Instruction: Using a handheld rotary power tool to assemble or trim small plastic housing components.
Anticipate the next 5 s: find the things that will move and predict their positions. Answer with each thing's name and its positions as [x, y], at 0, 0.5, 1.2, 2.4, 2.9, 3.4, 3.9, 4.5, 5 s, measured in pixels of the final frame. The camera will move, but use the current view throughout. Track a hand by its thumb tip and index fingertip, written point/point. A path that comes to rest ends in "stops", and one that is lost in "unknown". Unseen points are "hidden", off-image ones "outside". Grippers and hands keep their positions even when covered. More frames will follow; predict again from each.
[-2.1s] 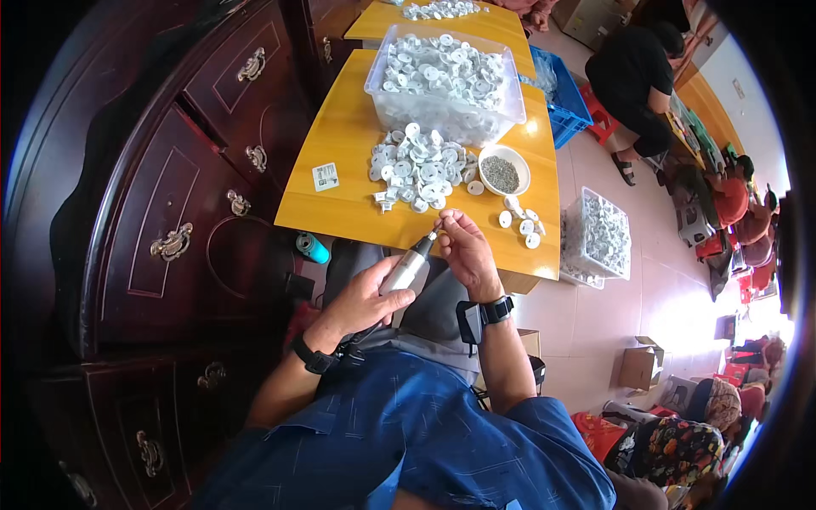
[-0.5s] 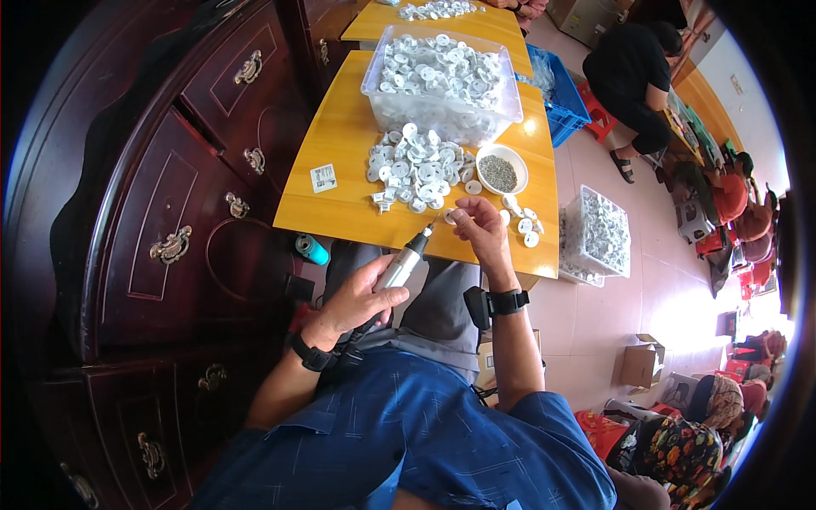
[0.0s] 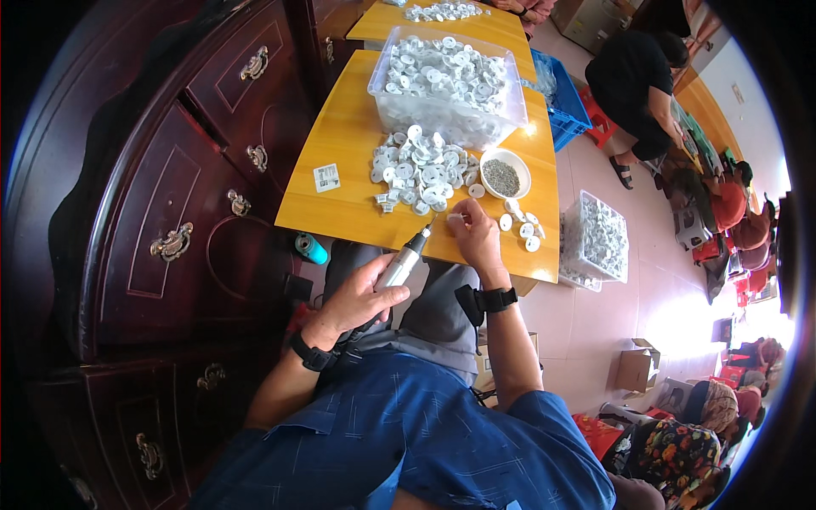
silver rotary power tool: [400, 266] [409, 269] [410, 270] [411, 270] [411, 269] [415, 267] [421, 269] [419, 261] [415, 239]
round white plastic housing: [455, 221] [452, 225] [451, 227] [449, 227] [449, 228] [452, 230] [478, 234] hidden hidden
left hand: [408, 291]/[408, 261] [418, 292]/[418, 265] [420, 292]/[419, 267] [420, 291]/[420, 266] [420, 287]/[420, 271] [422, 286]/[425, 271] [431, 289]/[431, 270] [418, 280]/[422, 259] [414, 260]/[420, 234]
right hand: [452, 220]/[456, 210] [450, 225]/[449, 216] [447, 226]/[446, 219] [447, 226]/[446, 220] [446, 230]/[447, 221] [447, 234]/[450, 223] [476, 235]/[476, 222] [512, 226]/[516, 216] [524, 277]/[527, 271]

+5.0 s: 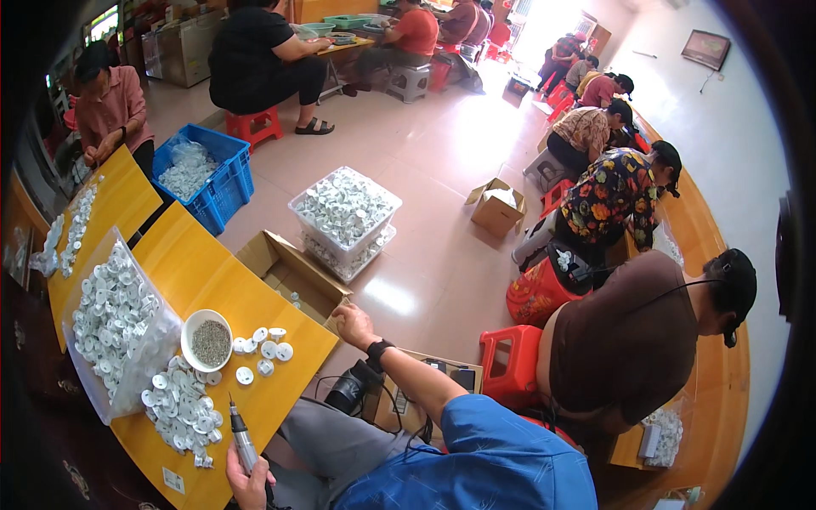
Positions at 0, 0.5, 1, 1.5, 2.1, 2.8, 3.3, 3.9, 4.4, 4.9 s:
silver rotary power tool: [245, 446] [256, 442] [255, 463] [254, 457] [253, 450] [254, 446] [254, 443] [267, 467] [187, 481] [171, 451]
open cardboard box: [293, 280] [318, 269] [298, 284] [319, 293] [337, 365] stops
handful of white plastic housings: [263, 351] [263, 351] [263, 351] [263, 351] [263, 351] [258, 334] [316, 274] hidden hidden hidden
left hand: [263, 460]/[243, 434] [275, 458]/[256, 428] [274, 473]/[255, 449] [275, 468]/[251, 442] [273, 462]/[250, 436] [274, 457]/[251, 432] [274, 455]/[253, 431] [289, 478]/[257, 456] [208, 484]/[176, 478] [194, 455]/[173, 455]
right hand: [337, 319]/[334, 312] [335, 344]/[328, 328] [322, 359]/[316, 345] [352, 372]/[344, 366] [287, 302]/[285, 280] [252, 338]/[251, 314] [299, 269]/[304, 255] outside [581, 473]/[581, 490] unknown

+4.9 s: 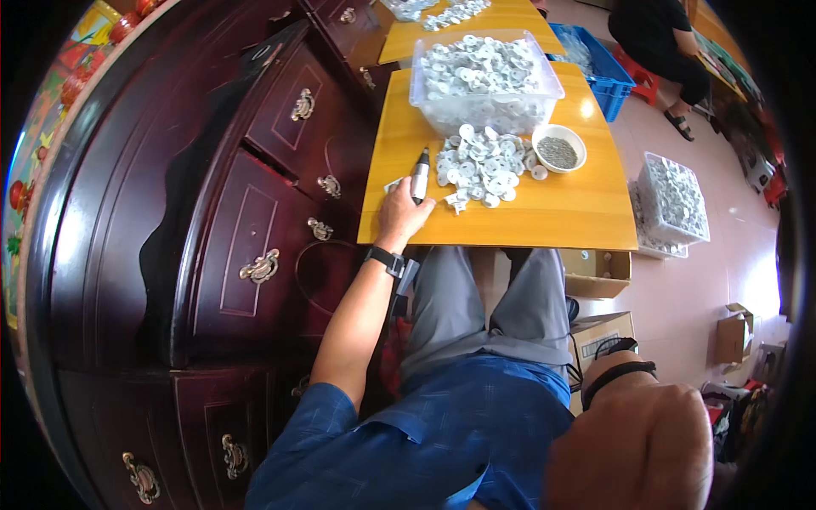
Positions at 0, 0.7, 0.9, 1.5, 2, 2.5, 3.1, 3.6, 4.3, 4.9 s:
silver rotary power tool: [420, 180] [402, 196] [403, 198] [423, 268] [427, 288] [440, 281] [448, 282] [450, 280] [458, 279] [457, 285]
left hand: [433, 200]/[415, 184] [404, 201]/[410, 200] [400, 209]/[408, 202] [418, 291]/[425, 276] [422, 308]/[430, 298] [445, 303]/[444, 294] [453, 306]/[453, 292] [454, 304]/[454, 293] [462, 305]/[461, 283] [460, 306]/[466, 290]
right hand: [665, 504]/[685, 508] [555, 145]/[555, 144] [553, 153]/[554, 150] [554, 152]/[556, 150] [553, 150]/[554, 148] [551, 149]/[557, 146] [550, 154]/[554, 152] [553, 148]/[552, 145] [519, 185]/[516, 192] [491, 220]/[487, 225]

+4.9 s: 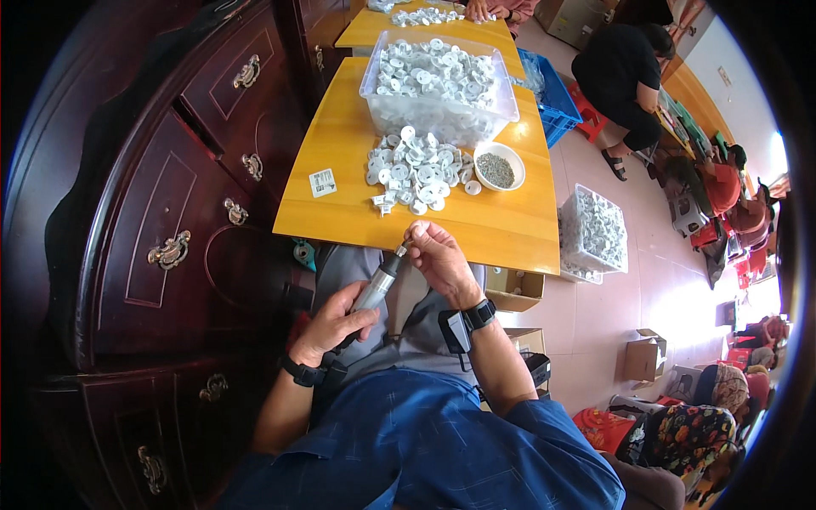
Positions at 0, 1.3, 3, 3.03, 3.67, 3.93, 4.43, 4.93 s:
silver rotary power tool: [375, 289] [384, 280] [414, 254] [413, 255] [413, 255] [414, 253] [409, 257] [395, 279]
round white plastic housing: [473, 187] [472, 185] [453, 209] [453, 209] [450, 211] [450, 211] [481, 218] [495, 217]
left hand: [377, 312]/[382, 295] [389, 307]/[386, 285] [423, 270]/[415, 263] [422, 270]/[415, 263] [420, 270]/[416, 265] [422, 268]/[418, 264] [414, 276]/[412, 265] [394, 306]/[398, 276]
right hand: [417, 227]/[412, 232] [469, 189]/[478, 177] [449, 211]/[447, 203] [449, 211]/[447, 204] [446, 215]/[444, 205] [446, 215]/[444, 207] [472, 214]/[470, 208] [504, 165]/[503, 158]

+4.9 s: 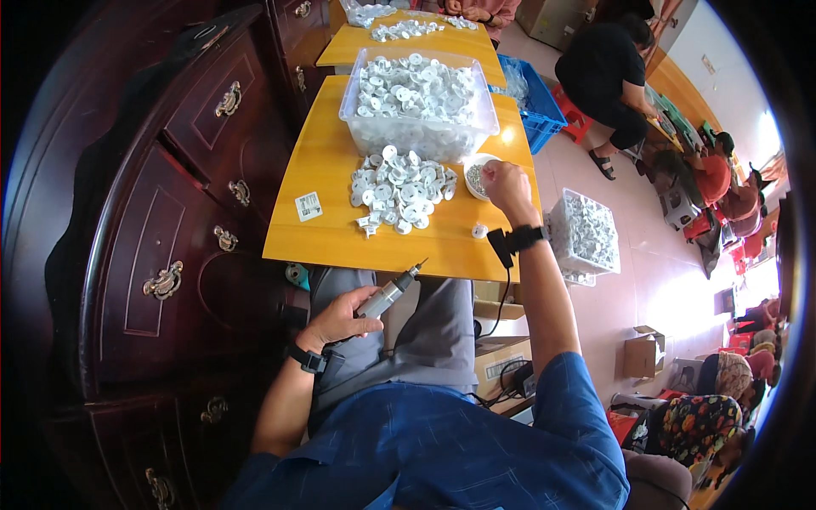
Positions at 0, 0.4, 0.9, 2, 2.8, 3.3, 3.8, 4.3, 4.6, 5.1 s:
silver rotary power tool: [384, 297] [375, 292] [374, 293] [371, 292] [368, 292] [366, 291] [366, 293] [365, 290] [355, 301] [344, 317]
round white plastic housing: hidden hidden hidden hidden hidden hidden hidden hidden [422, 210] [403, 232]
left hand: [383, 324]/[387, 294] [378, 320]/[381, 293] [379, 320]/[381, 294] [377, 318]/[381, 291] [373, 319]/[376, 295] [371, 314]/[373, 297] [368, 310]/[376, 306] [378, 313]/[370, 293] [371, 323]/[360, 303] [361, 337]/[351, 315]
right hand: [486, 176]/[485, 170] [480, 179]/[484, 177] [481, 177]/[480, 172] [486, 160]/[487, 159] [406, 228]/[404, 224] [405, 233]/[403, 228] [409, 232]/[408, 225] [425, 218]/[426, 210] [412, 211]/[419, 201] [426, 201]/[429, 199]

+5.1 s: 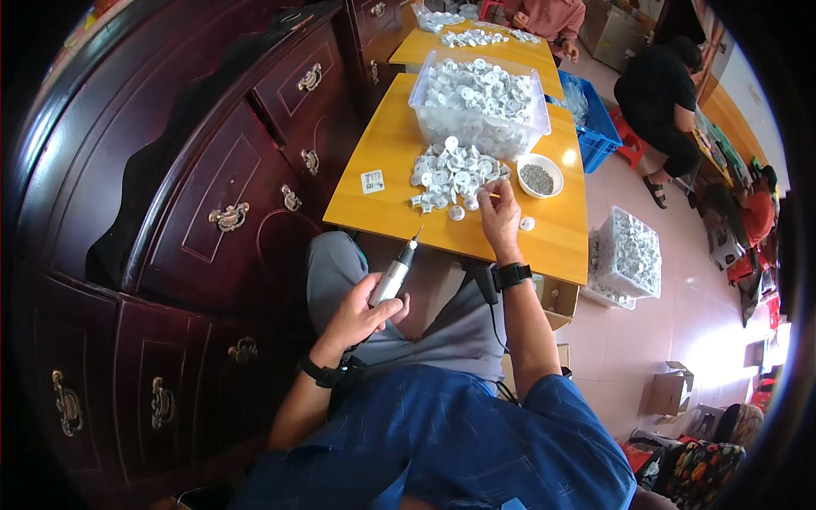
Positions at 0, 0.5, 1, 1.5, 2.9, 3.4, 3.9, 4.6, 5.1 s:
silver rotary power tool: [390, 280] [392, 283] [412, 270] [423, 259] [423, 259] [420, 260] [410, 261] [408, 265] [415, 266]
round white plastic housing: [492, 195] [479, 205] [462, 212] [461, 216] [460, 215] [514, 225] [525, 228] stops
left hand: [403, 301]/[397, 282] [403, 305]/[398, 287] [422, 291]/[415, 274] [432, 275]/[425, 263] [429, 269]/[430, 266] [425, 276]/[427, 273] [415, 278]/[416, 275] [412, 282]/[414, 276] [417, 284]/[421, 275]
right hand: [482, 191]/[486, 190] [472, 205]/[472, 191] [461, 211]/[460, 203] [458, 215]/[458, 210] [459, 223]/[458, 215] [503, 221]/[501, 212] [551, 188]/[552, 185] [536, 185]/[539, 184] [544, 174]/[544, 172]

